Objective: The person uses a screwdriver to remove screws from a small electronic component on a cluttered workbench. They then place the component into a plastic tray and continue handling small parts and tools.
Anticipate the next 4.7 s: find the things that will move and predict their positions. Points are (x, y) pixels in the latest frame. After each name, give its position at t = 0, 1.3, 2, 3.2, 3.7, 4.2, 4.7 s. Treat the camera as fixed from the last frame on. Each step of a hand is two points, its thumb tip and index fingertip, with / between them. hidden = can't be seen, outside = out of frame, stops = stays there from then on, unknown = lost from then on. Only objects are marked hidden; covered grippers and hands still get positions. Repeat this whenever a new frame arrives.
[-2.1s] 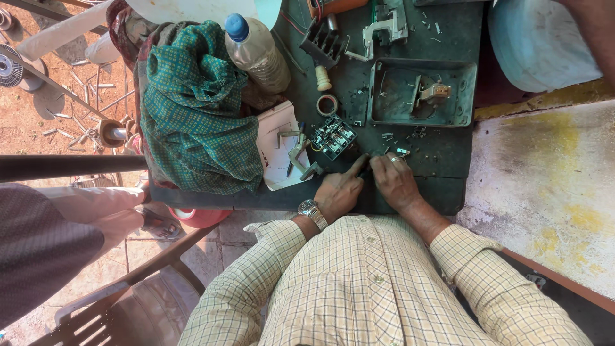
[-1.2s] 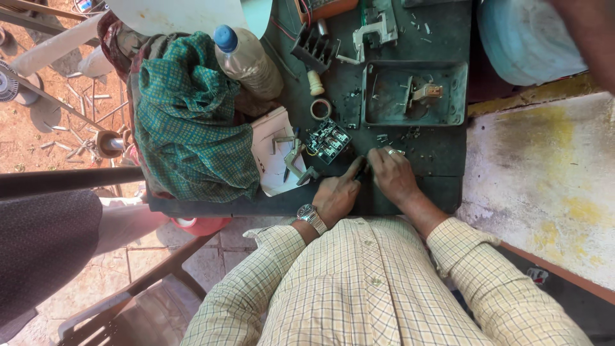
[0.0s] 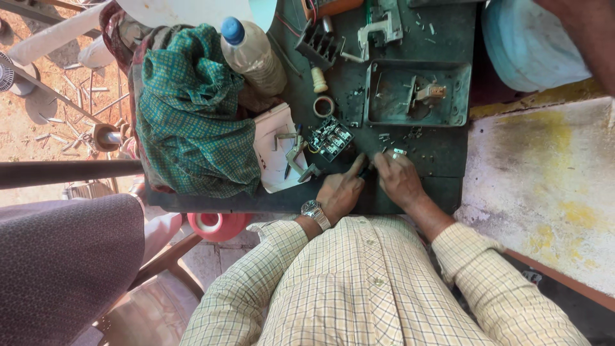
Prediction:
small metal contact piece: (373, 161) (373, 159) (413, 156) (390, 156) (381, 158) (375, 155) hidden
right hand: (383, 164)/(378, 161) (382, 161)/(377, 156) (422, 161)/(433, 163) (389, 161)/(397, 161) (381, 162)/(386, 158) (380, 158)/(379, 157) (380, 159)/(381, 153)

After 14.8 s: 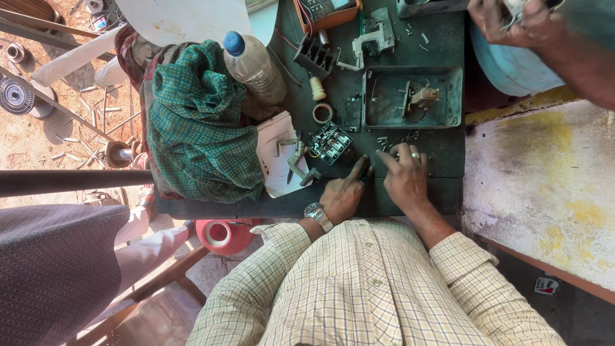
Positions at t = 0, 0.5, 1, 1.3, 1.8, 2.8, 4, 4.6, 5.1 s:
small metal contact piece: hidden hidden hidden hidden hidden (432, 170) (409, 155) (422, 163) (406, 163)
small dark abrasive strip: (368, 170) (368, 170) (369, 170) (368, 171) (367, 170) (364, 172) (358, 178) (386, 153) (382, 158)
left hand: (355, 193)/(358, 193) (356, 193)/(359, 193) (356, 193)/(359, 193) (356, 194)/(359, 192) (361, 187)/(359, 191) (353, 188)/(353, 192) (356, 194)/(351, 194) (387, 162)/(386, 162) (382, 157)/(379, 153)
right hand: (392, 165)/(379, 152) (379, 159)/(374, 155) (380, 159)/(377, 155) (380, 162)/(376, 159) (376, 160)/(372, 157) (447, 171)/(448, 165) (408, 164)/(411, 149) (425, 171)/(427, 166) (410, 169)/(412, 164)

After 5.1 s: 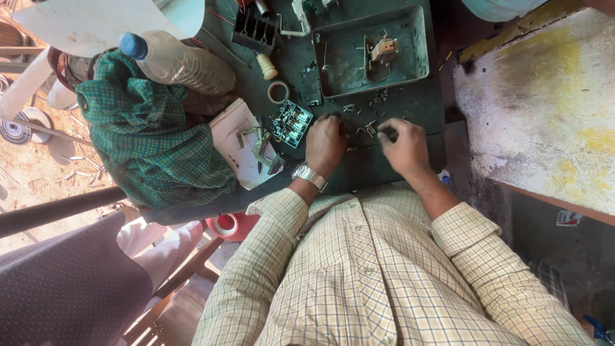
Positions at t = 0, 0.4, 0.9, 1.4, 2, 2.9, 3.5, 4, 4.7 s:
small dark abrasive strip: (344, 128) (342, 127) (336, 134) (345, 139) (346, 139) (230, 156) hidden hidden hidden
left hand: (344, 126)/(340, 124) (343, 126)/(339, 127) (334, 135)/(333, 126) (343, 136)/(344, 130) (341, 137)/(342, 132) (252, 142)/(252, 151) (268, 260)/(268, 258) (291, 283)/(291, 278) (296, 294)/(296, 291)
right hand: (378, 133)/(380, 127) (378, 140)/(381, 137) (383, 138)/(382, 132) (367, 152)/(367, 146) (347, 155)/(352, 146) (379, 130)/(379, 123) (351, 137)/(349, 125) (352, 141)/(352, 134) (423, 63)/(434, 42)

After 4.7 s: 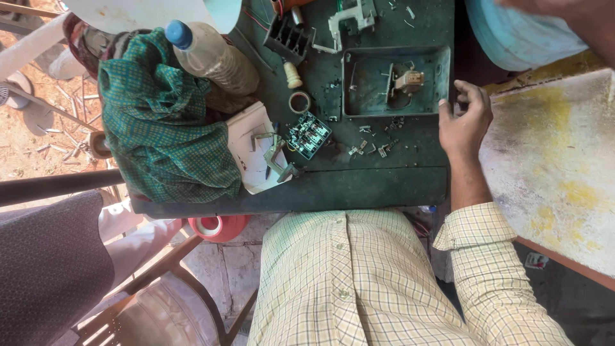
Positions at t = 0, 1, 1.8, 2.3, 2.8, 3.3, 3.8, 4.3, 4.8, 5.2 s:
grey rectangular tray with attached mechanism: (397, 83) (411, 79) (407, 92) (356, 150) (285, 179) (274, 217) (299, 208) (315, 200) (333, 198) (328, 202)
small flat grey plate: hidden hidden hidden hidden hidden hidden (355, 134) (389, 140) (396, 145) (388, 171)
left hand: (281, 307)/(281, 303) (265, 248)/(264, 240) (282, 219)/(274, 215) (323, 125)/(324, 86) (232, 199)/(216, 152) (232, 250)/(201, 205) (267, 238)/(245, 205) (291, 225)/(276, 208) (316, 220)/(276, 186) (305, 218)/(281, 181)
right hand: (443, 100)/(456, 83) (462, 70)/(464, 65) (449, 54)/(449, 38) (331, 109)/(311, 108) (370, 106)/(362, 90) (335, 159)/(339, 146) (345, 138)/(354, 134) (389, 139)/(395, 122) (400, 146)/(403, 140) (377, 181)/(383, 180)

